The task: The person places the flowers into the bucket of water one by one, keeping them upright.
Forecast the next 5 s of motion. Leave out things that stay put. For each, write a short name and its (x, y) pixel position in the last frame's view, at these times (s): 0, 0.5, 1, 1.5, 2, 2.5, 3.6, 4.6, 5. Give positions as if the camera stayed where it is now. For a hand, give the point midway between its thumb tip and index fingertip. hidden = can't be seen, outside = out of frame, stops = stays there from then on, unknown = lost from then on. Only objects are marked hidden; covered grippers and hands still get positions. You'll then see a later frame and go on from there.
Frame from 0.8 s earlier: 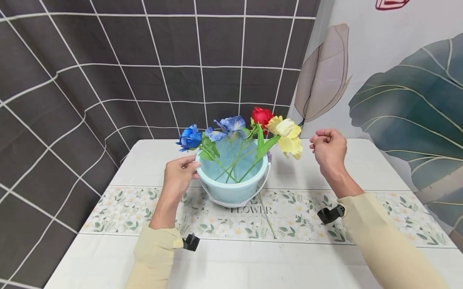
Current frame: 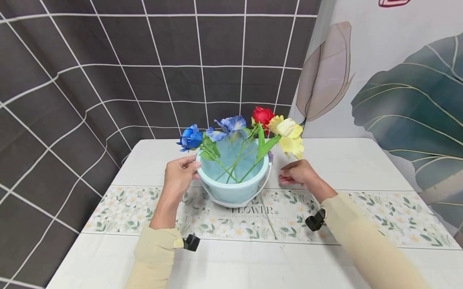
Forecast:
purple iris flower with long stem: (261, 198) (261, 198) (261, 198) (261, 197) (266, 193) (277, 179) (323, 134) (334, 102) (329, 94)
right hand: (285, 172) (267, 183) (263, 187) (264, 188) (267, 185) (282, 176) (312, 150) (310, 124) (295, 120)

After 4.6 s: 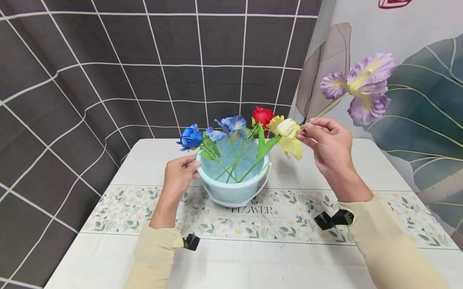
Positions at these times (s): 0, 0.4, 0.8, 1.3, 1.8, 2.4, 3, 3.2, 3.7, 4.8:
purple iris flower with long stem: (334, 103) (330, 94) (311, 98) (283, 112) (273, 122) (274, 132) (281, 137) (286, 141) (290, 156) (290, 156)
right hand: (310, 124) (296, 120) (277, 130) (258, 147) (254, 157) (258, 165) (265, 164) (266, 163) (268, 162) (275, 176)

